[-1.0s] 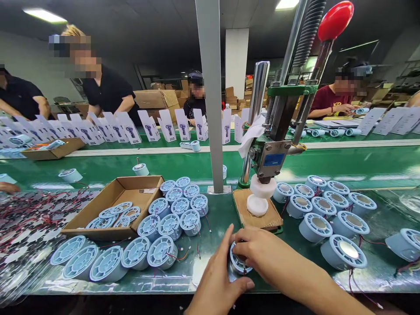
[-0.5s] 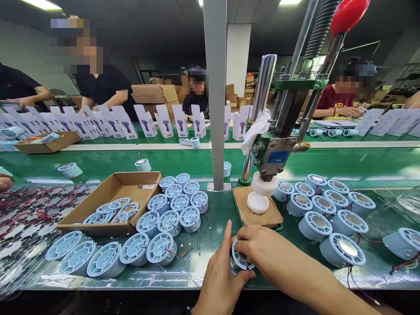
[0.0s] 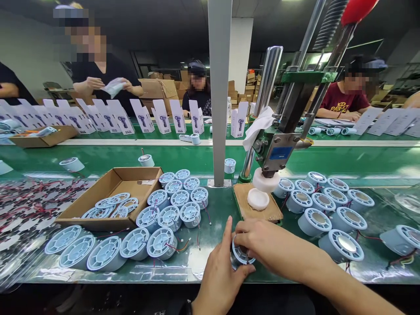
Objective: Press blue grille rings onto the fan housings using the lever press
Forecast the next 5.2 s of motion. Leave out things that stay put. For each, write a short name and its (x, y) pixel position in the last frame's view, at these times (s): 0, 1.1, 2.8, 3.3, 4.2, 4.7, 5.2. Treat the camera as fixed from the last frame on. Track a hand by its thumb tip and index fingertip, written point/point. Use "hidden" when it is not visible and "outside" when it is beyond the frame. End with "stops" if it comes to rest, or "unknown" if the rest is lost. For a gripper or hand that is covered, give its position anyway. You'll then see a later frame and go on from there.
blue fan housing: (242, 251) (243, 250) (244, 245) (250, 246) (259, 247) (247, 254) (246, 249)
blue grille ring: hidden hidden hidden hidden (226, 245) (248, 244) (246, 243)
right hand: (248, 253)/(240, 252) (250, 254)/(243, 252) (250, 259)/(235, 239) unknown

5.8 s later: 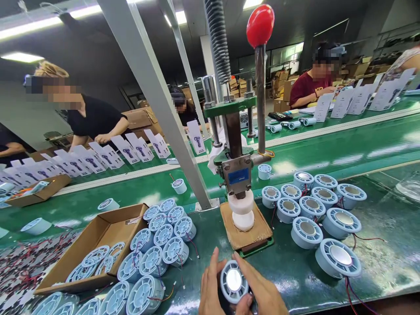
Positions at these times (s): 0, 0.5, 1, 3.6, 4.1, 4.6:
blue fan housing: (234, 286) (215, 241) (236, 213) (405, 214) stops
blue grille ring: (234, 280) (214, 236) hidden (410, 210) stops
blue fan housing: (179, 186) (179, 186) (179, 186) (165, 207) (212, 272) (215, 278)
blue fan housing: (264, 171) (264, 171) (264, 171) (264, 171) (244, 194) (213, 230)
left hand: (238, 287)/(216, 251) (226, 233)/(213, 219) (246, 209)/(235, 197) (172, 210)/(169, 207) (215, 288)/(201, 252) unknown

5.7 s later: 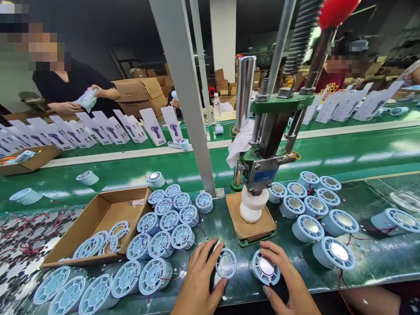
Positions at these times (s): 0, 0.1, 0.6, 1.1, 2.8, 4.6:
press lever with red knob: (323, 44) (323, 44) (323, 44) (323, 44) outside (326, 42)
blue fan housing: (264, 267) (265, 267) (264, 265) (242, 267) (249, 206) hidden
blue grille ring: (226, 263) (226, 265) (231, 256) (240, 262) hidden hidden
blue fan housing: (156, 179) (156, 179) (156, 179) (156, 179) (156, 179) (223, 252)
left hand: (217, 274)/(225, 244) (218, 277)/(225, 243) (228, 270)/(229, 238) (238, 275)/(235, 236) (257, 212)/(247, 189) (236, 257)/(222, 251)
right hand: (270, 281)/(260, 255) (268, 281)/(261, 253) (265, 277)/(262, 249) (245, 274)/(247, 240) outside (265, 261)/(261, 236)

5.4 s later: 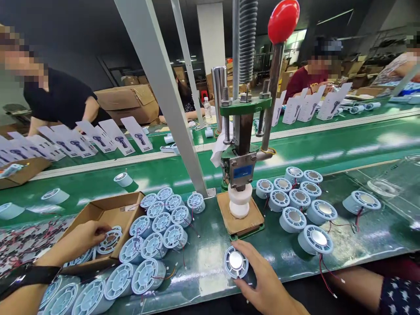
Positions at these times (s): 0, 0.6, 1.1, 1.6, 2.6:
blue fan housing: (236, 262) (240, 264) (242, 263) (235, 259) (229, 257)
blue grille ring: (110, 239) (219, 262) (219, 263) (222, 254) (233, 256)
left hand: (107, 232)/(112, 231) (205, 273)/(221, 269) (216, 283)/(219, 241) (222, 269)/(207, 230) (233, 270)/(220, 232)
right hand: (245, 277)/(232, 247) (254, 277)/(245, 250) (256, 276)/(249, 250) (244, 272)/(241, 246) (237, 268)/(235, 239)

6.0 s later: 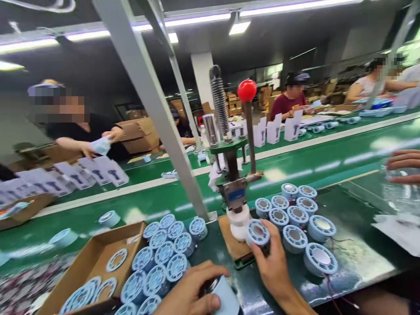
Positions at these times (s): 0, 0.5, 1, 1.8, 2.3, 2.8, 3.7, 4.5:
blue fan housing: (258, 236) (370, 253) (356, 238) hidden hidden hidden hidden hidden
blue grille ring: (258, 231) (374, 248) (359, 234) hidden hidden hidden hidden hidden
blue fan housing: (222, 296) (221, 310) (225, 305) (232, 290) (240, 297) (238, 287) (259, 295) (240, 301)
blue grille ring: (117, 259) (117, 259) (117, 259) (119, 265) (119, 268) (118, 254) (223, 285) (241, 296)
left hand: (223, 311)/(229, 282) outside/(232, 284) outside/(239, 283) (123, 264)/(125, 254) (122, 272)/(120, 267) (119, 254)/(114, 264) (219, 300)/(221, 271) outside/(235, 269)
right hand: (253, 243)/(258, 224) (363, 247)/(377, 232) (294, 283)/(287, 255) outside/(227, 272) (239, 312)/(238, 279) (237, 311)/(235, 268) outside/(269, 293) (252, 311)/(244, 273)

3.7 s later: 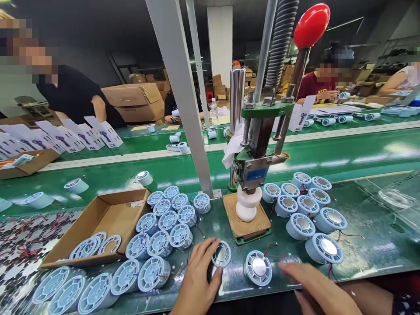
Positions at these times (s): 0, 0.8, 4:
blue fan housing: (258, 269) (239, 271) hidden
blue grille ring: (221, 254) (239, 264) hidden
left hand: (217, 266)/(221, 243) (233, 285)/(237, 243) unknown
right hand: (297, 291)/(270, 269) (248, 279)/(245, 248) unknown

